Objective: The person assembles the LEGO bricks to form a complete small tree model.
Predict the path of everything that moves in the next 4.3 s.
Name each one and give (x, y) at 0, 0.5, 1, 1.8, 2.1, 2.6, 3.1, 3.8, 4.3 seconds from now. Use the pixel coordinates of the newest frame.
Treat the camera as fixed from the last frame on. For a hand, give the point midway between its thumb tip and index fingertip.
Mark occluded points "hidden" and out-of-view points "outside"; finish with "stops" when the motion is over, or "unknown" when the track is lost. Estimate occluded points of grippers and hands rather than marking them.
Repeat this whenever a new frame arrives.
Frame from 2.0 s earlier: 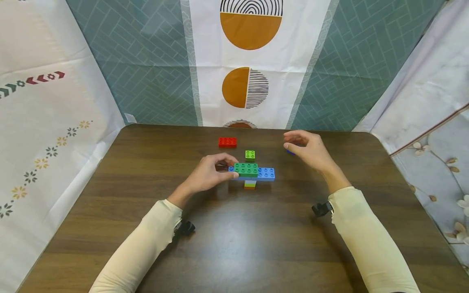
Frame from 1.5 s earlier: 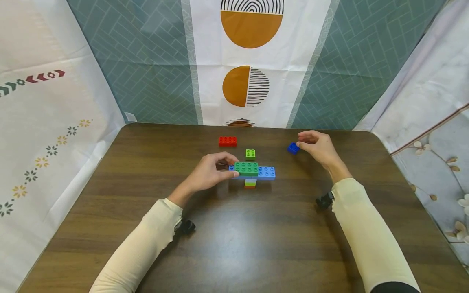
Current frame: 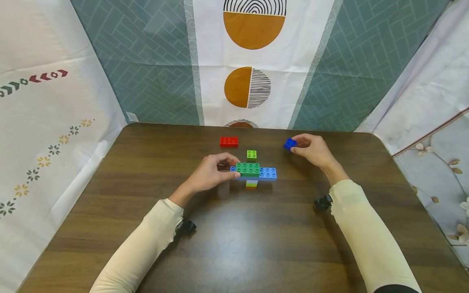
dark blue square LEGO brick: (290, 145) (278, 148) (270, 165) (266, 169) stops
right hand: (291, 145) (279, 148) (271, 166) (265, 170) stops

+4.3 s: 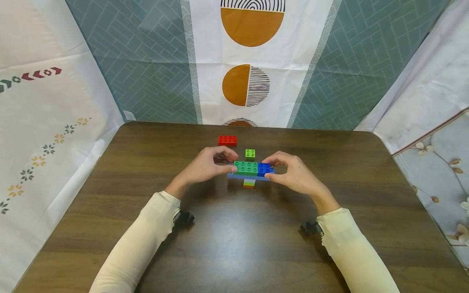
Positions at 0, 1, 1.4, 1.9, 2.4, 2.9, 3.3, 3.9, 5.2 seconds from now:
red rectangular LEGO brick: (227, 141) (227, 141) (228, 141) (229, 140) (238, 142) (246, 157) (250, 163) stops
left hand: (234, 164) (223, 136) (223, 139) (224, 140) (232, 142) (239, 158) (244, 163) (247, 164) (243, 165)

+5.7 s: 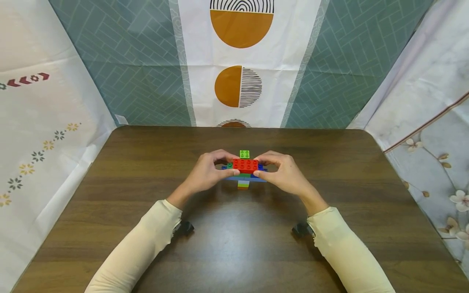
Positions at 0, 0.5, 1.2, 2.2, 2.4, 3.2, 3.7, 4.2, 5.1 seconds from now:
dark blue square LEGO brick: (260, 168) (260, 168) (260, 173) (252, 179) (253, 180) (254, 179) (256, 177) stops
red rectangular LEGO brick: (245, 165) (245, 166) (245, 169) (238, 176) (238, 176) (238, 175) (241, 173) (245, 168) (246, 169)
lime green square LEGO brick: (245, 154) (245, 154) (245, 154) (245, 154) (244, 155) (246, 154) (252, 146) (252, 152) (247, 159)
multicolored LEGO tree assembly: (244, 177) (244, 177) (244, 179) (237, 185) (237, 186) (238, 185) (240, 183) (244, 179) (246, 177)
left hand: (237, 167) (237, 168) (236, 171) (229, 177) (229, 177) (229, 177) (233, 175) (237, 171) (239, 167)
right hand: (251, 169) (250, 169) (258, 159) (245, 150) (245, 152) (246, 154) (252, 147) (254, 154) (248, 162)

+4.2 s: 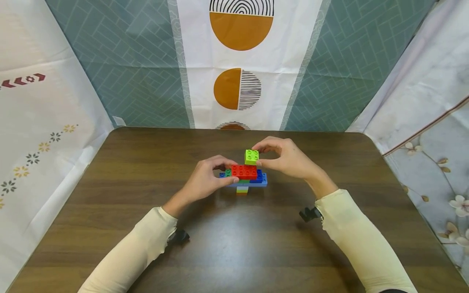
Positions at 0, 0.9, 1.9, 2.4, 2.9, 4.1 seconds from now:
dark blue square LEGO brick: (259, 177) (258, 178) (257, 179) (256, 179) (260, 171) (255, 158)
red rectangular LEGO brick: (244, 172) (245, 172) (245, 172) (244, 172) (245, 170) (245, 151)
lime green square LEGO brick: (251, 157) (246, 164) (245, 165) (244, 166) (245, 164) (246, 145)
multicolored LEGO tree assembly: (243, 182) (244, 180) (244, 181) (243, 181) (244, 179) (245, 165)
left hand: (236, 174) (238, 171) (240, 165) (239, 166) (234, 170) (231, 155)
right hand: (253, 157) (247, 165) (248, 166) (247, 166) (255, 169) (256, 153)

